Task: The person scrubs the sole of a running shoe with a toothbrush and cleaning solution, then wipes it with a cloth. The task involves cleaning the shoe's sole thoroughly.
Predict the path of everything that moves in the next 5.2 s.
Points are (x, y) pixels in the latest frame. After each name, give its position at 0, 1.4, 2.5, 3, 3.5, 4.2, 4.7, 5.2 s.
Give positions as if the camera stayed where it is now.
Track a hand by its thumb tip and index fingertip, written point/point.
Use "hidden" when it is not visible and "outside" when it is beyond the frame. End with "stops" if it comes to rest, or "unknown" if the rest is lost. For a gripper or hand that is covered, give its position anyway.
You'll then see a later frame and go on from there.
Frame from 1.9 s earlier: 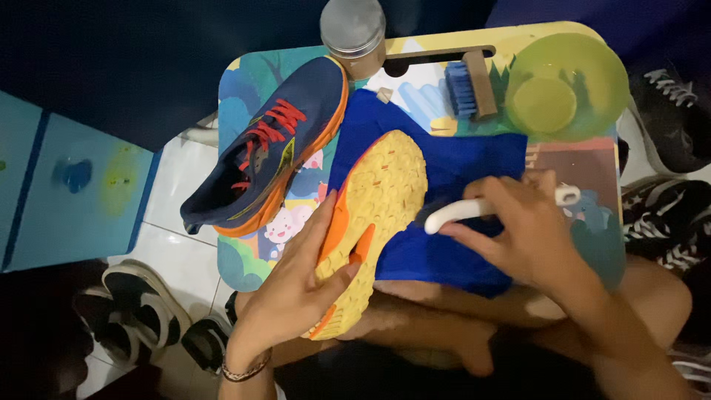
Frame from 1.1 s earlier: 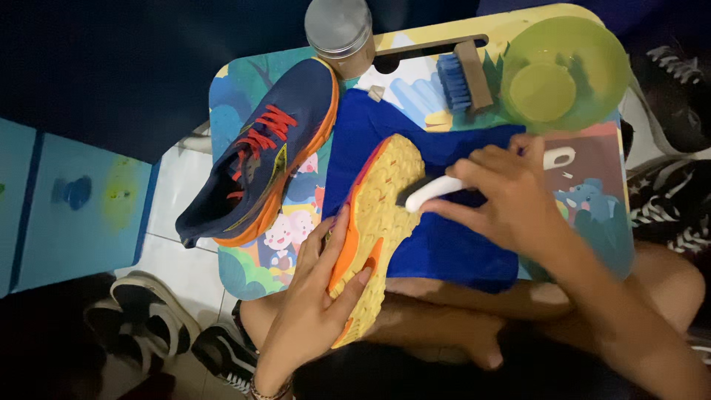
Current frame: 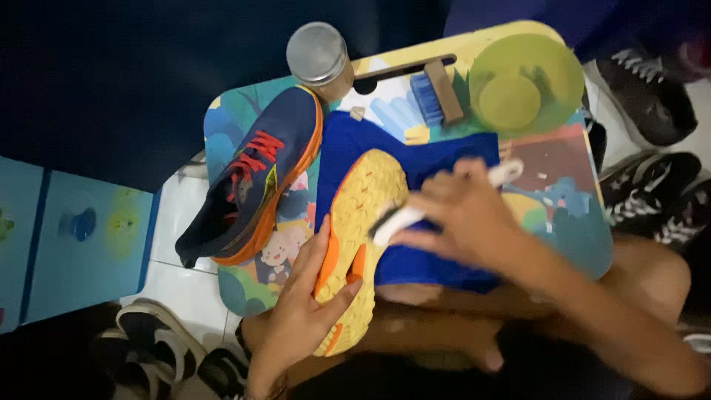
white-handled scrubbing brush: (439, 201) (447, 192) (428, 197) (439, 174) (447, 146) (430, 165) (439, 162) (452, 147)
right hand: (392, 234)/(416, 209) (404, 216)/(422, 187) (392, 221)/(412, 193) (395, 221)/(401, 186) (394, 204)/(409, 177) (386, 209)/(398, 175) (393, 210)/(404, 180) (398, 201)/(414, 173)

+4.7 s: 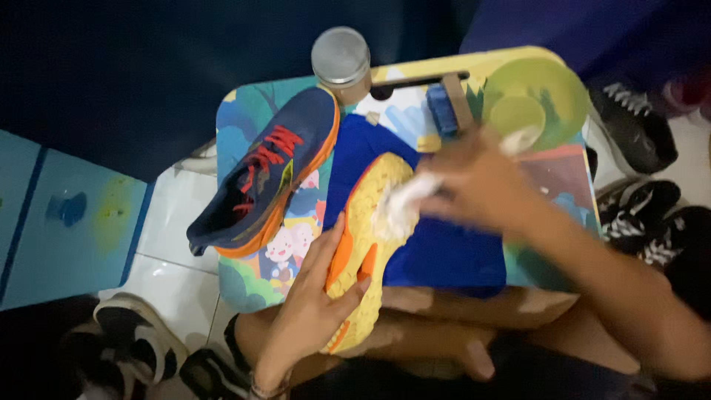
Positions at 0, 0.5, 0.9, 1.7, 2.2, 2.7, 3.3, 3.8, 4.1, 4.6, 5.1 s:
white-handled scrubbing brush: (455, 172) (468, 159) (444, 192) (446, 176) (452, 201) (463, 207) (478, 206) (467, 233) (468, 236) (455, 236) (450, 247)
left hand: (366, 281)/(343, 219) (366, 282)/(342, 219) (366, 281)/(340, 217) (366, 280)/(340, 216) (366, 281)/(339, 216) (364, 280)/(337, 214) (358, 274)/(331, 207) stops
right hand: (407, 215)/(420, 187) (412, 206)/(429, 181) (398, 224)/(418, 198) (397, 219)/(410, 185) (408, 228)/(422, 196) (412, 231)/(432, 207) (420, 220)/(448, 198) (413, 230)/(435, 210) (411, 227)/(439, 220) (400, 231)/(422, 218) (400, 239)/(429, 233)

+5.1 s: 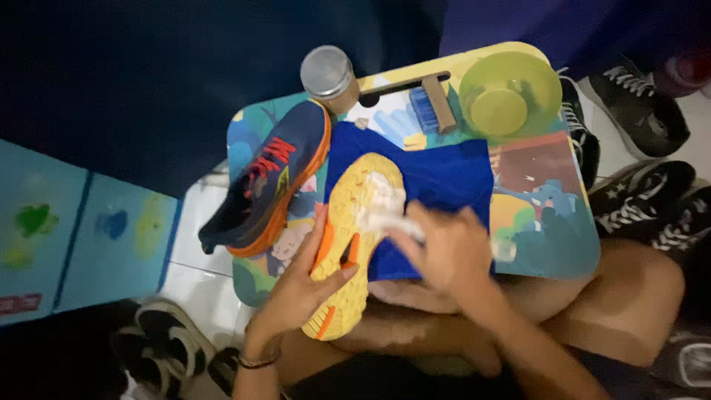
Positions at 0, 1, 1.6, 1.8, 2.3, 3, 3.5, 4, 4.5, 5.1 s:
running shoe with yellow and orange sole: (352, 243) (352, 245) (351, 246) (351, 242) (349, 242) (357, 246) (360, 245) (368, 241) (368, 239) (365, 244)
white-handled scrubbing brush: (433, 234) (440, 229) (432, 241) (432, 208) (439, 205) (440, 227) (438, 238) (432, 220) (434, 218) (437, 246)
left hand: (352, 267)/(323, 205) (353, 273)/(327, 205) (351, 265)/(327, 201) (352, 265)/(325, 201) (351, 265)/(326, 202) (359, 270)/(332, 212) (366, 266)/(342, 203) (376, 258)/(353, 193) stops
right hand: (386, 229)/(414, 223) (395, 224)/(428, 228) (387, 231)/(419, 234) (394, 198)/(425, 204) (395, 196)/(426, 199) (405, 219)/(423, 214) (428, 223)/(423, 194) (424, 211)/(417, 182) (425, 220)/(418, 185) (429, 235)/(418, 201)

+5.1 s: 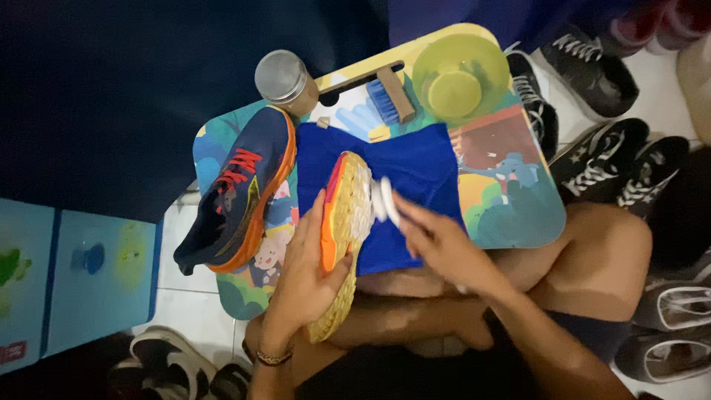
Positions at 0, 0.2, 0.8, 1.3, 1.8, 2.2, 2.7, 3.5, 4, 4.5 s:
white-handled scrubbing brush: (413, 233) (402, 214) (409, 181) (391, 213) (390, 257) (390, 252) (393, 243) (392, 231) (384, 257) (385, 247)
left hand: (351, 257)/(322, 191) (352, 255)/(320, 195) (350, 256)/(319, 193) (350, 260)/(322, 189) (349, 263)/(320, 191) (349, 258)/(322, 190) (349, 261)/(321, 190) (348, 262)/(320, 192) (322, 241)/(317, 197) (320, 254)/(319, 198)
right hand: (404, 225)/(389, 194) (392, 207)/(383, 176) (395, 178)/(381, 150) (388, 210)/(374, 176) (385, 249)/(372, 212) (378, 248)/(362, 209) (385, 241)/(365, 207) (385, 233)/(367, 198) (378, 252)/(371, 214) (377, 251)/(370, 212)

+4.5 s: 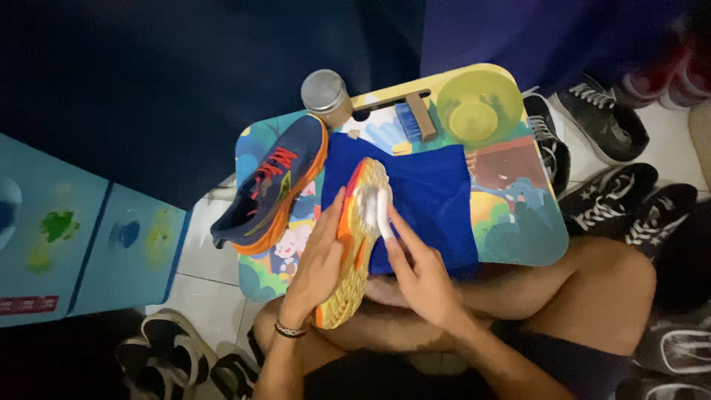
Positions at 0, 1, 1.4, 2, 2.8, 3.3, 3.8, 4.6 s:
white-handled scrubbing brush: (397, 244) (396, 242) (401, 210) (399, 233) (396, 230) (394, 210) (393, 189) (404, 212)
right hand: (389, 247)/(386, 212) (392, 244)/(390, 210) (394, 208)/(389, 176) (393, 222)/(385, 189) (393, 219)/(385, 186) (386, 205)/(380, 173) (385, 186)/(381, 150) (396, 210)/(388, 179)

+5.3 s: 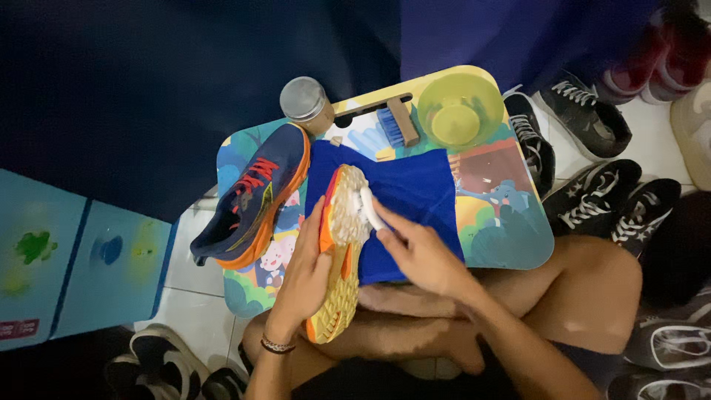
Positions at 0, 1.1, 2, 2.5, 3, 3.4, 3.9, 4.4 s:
white-handled scrubbing brush: (391, 238) (395, 214) (395, 198) (385, 208) (385, 243) (385, 238) (387, 245) (385, 217)
right hand: (387, 234)/(376, 203) (382, 217)/(374, 178) (386, 199)/(368, 169) (382, 210)/(359, 177) (381, 237)/(359, 200) (378, 238)/(361, 197) (379, 249)/(365, 207) (377, 224)/(360, 182)

